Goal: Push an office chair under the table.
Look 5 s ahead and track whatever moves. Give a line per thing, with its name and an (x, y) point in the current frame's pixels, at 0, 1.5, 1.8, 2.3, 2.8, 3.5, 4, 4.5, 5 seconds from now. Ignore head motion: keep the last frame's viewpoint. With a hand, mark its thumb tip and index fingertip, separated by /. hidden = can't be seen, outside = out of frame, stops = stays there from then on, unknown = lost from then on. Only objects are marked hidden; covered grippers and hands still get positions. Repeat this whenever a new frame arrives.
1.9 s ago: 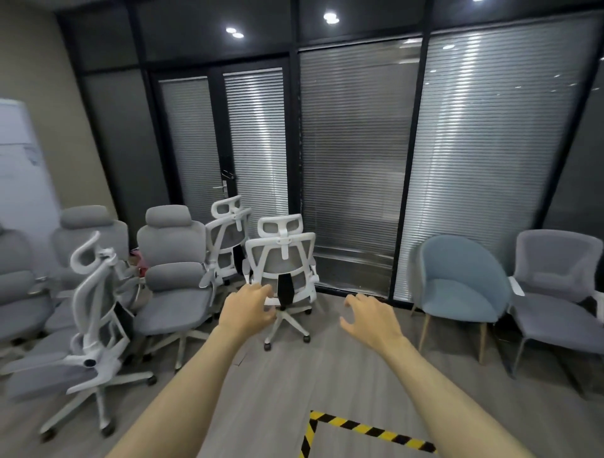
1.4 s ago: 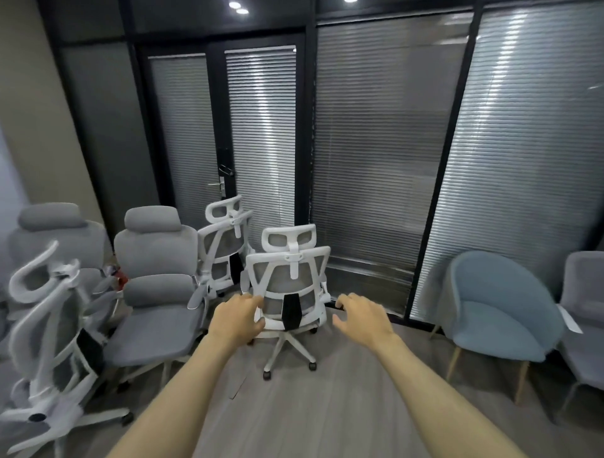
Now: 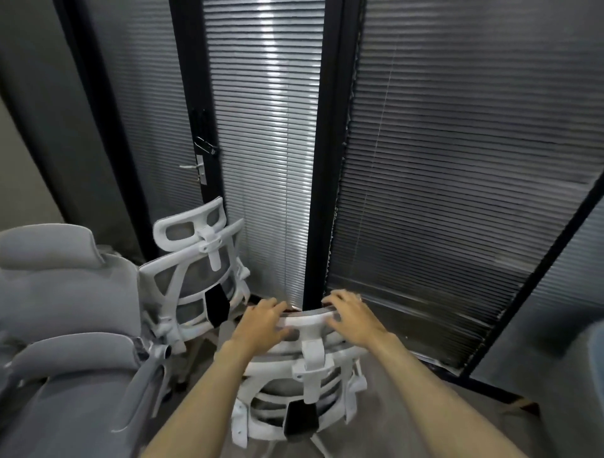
white-framed grey office chair: (300, 380) outside outside hidden hidden hidden hidden hidden hidden
left hand: (294, 328)/(288, 311) outside outside unknown
right hand: (325, 316)/(323, 300) outside outside unknown

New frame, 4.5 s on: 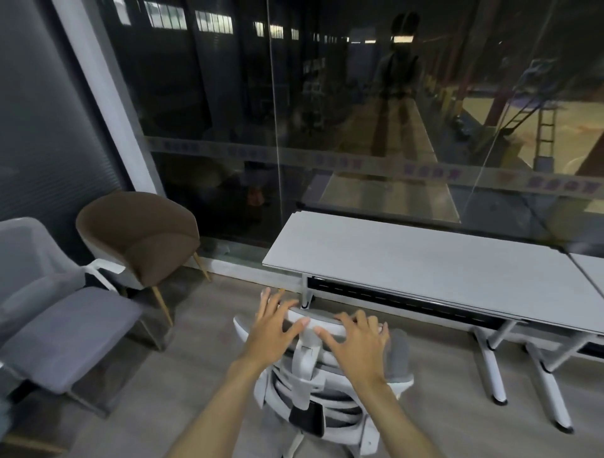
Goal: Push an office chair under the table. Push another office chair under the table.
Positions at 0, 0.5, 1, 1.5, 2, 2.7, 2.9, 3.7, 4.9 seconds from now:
white-framed grey office chair: (316, 382) (311, 314) (310, 310) (304, 300) stops
left hand: (307, 319)/(299, 302) (306, 263)/(307, 251) (298, 274)/(297, 258) (243, 367)/(243, 353) outside unknown
right hand: (317, 328)/(337, 325) (319, 274)/(338, 279) (310, 259)/(321, 258) (281, 336)/(277, 333) outside unknown

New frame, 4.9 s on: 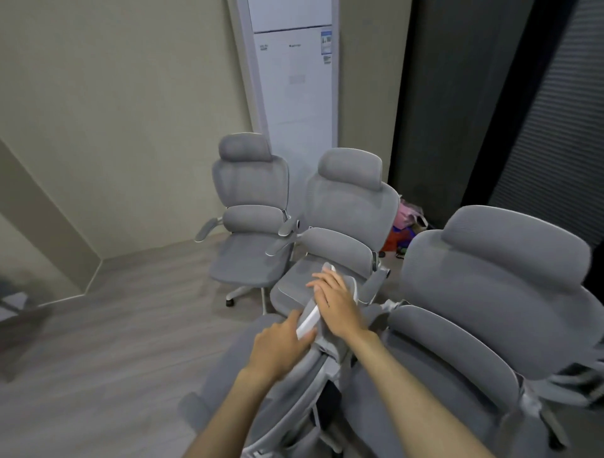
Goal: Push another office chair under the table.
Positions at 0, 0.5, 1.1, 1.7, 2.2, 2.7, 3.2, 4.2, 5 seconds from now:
white-framed grey office chair: (288, 387) (278, 392) outside outside outside hidden hidden hidden hidden
left hand: (314, 327)/(303, 316) (283, 356)/(277, 337) outside/(190, 444) outside unknown
right hand: (319, 285)/(309, 289) (304, 313)/(295, 314) outside outside unknown

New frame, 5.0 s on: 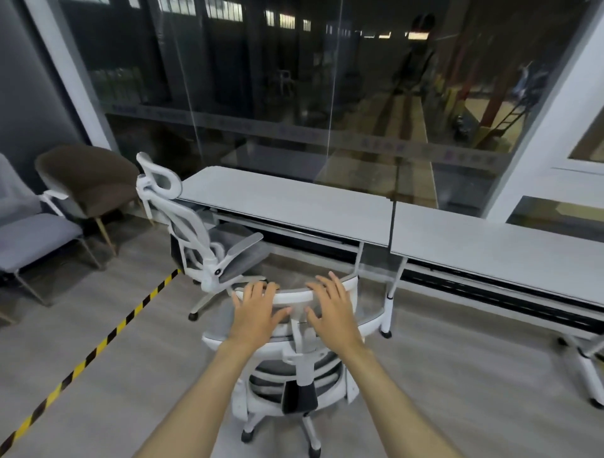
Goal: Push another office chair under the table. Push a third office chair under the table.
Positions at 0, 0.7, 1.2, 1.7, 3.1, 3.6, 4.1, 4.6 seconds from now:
white-framed grey office chair: (296, 364) (311, 250) (332, 228) (338, 226) hidden hidden hidden hidden
left hand: (289, 309)/(276, 293) (313, 214)/(310, 214) (323, 196)/(317, 199) (301, 206)/(301, 204) outside unknown
right hand: (308, 307)/(308, 283) (334, 225)/(330, 207) (338, 211)/(335, 192) (320, 191)/(315, 194) outside unknown

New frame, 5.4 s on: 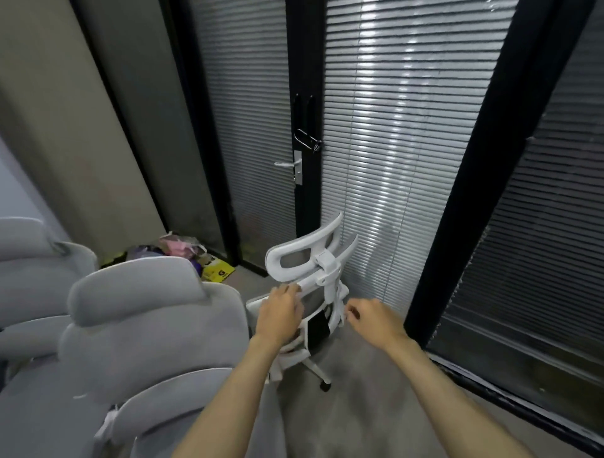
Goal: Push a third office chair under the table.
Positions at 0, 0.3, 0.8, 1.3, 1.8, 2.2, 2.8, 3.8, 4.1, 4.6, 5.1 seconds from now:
white-framed grey office chair: (307, 302) (307, 308) (307, 302) (328, 310) (390, 360) (463, 453) outside hidden hidden hidden hidden
left hand: (300, 304)/(299, 291) (303, 252)/(301, 239) (320, 241)/(308, 232) (347, 255)/(337, 245) (413, 315)/(399, 297) (533, 436)/(498, 394) unknown
right hand: (351, 311)/(351, 320) (336, 247)/(332, 242) (324, 227)/(326, 225) (352, 241)/(353, 236) (432, 299)/(436, 291) (574, 433)/(569, 404) unknown

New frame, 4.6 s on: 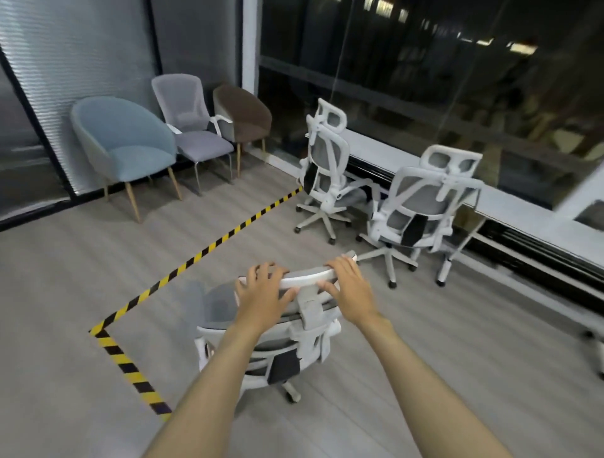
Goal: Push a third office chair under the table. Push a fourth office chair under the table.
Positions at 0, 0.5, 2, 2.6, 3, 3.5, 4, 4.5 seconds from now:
white-framed grey office chair: (278, 340) (396, 383) (527, 298) (534, 267) (532, 251) (528, 243) (536, 247) (536, 247)
left hand: (295, 289)/(286, 273) (455, 336)/(434, 313) (591, 234)/(578, 226) (585, 207)/(575, 202) (580, 196)/(576, 190) (571, 189)/(569, 181) (553, 200)/(551, 200) (491, 223)/(485, 224)
right hand: (320, 281)/(326, 268) (485, 336)/(480, 321) (600, 246)/outside (588, 218)/(594, 221) (586, 202)/(590, 210) (577, 196)/(583, 203) (585, 208)/(583, 207) (522, 227)/(518, 231)

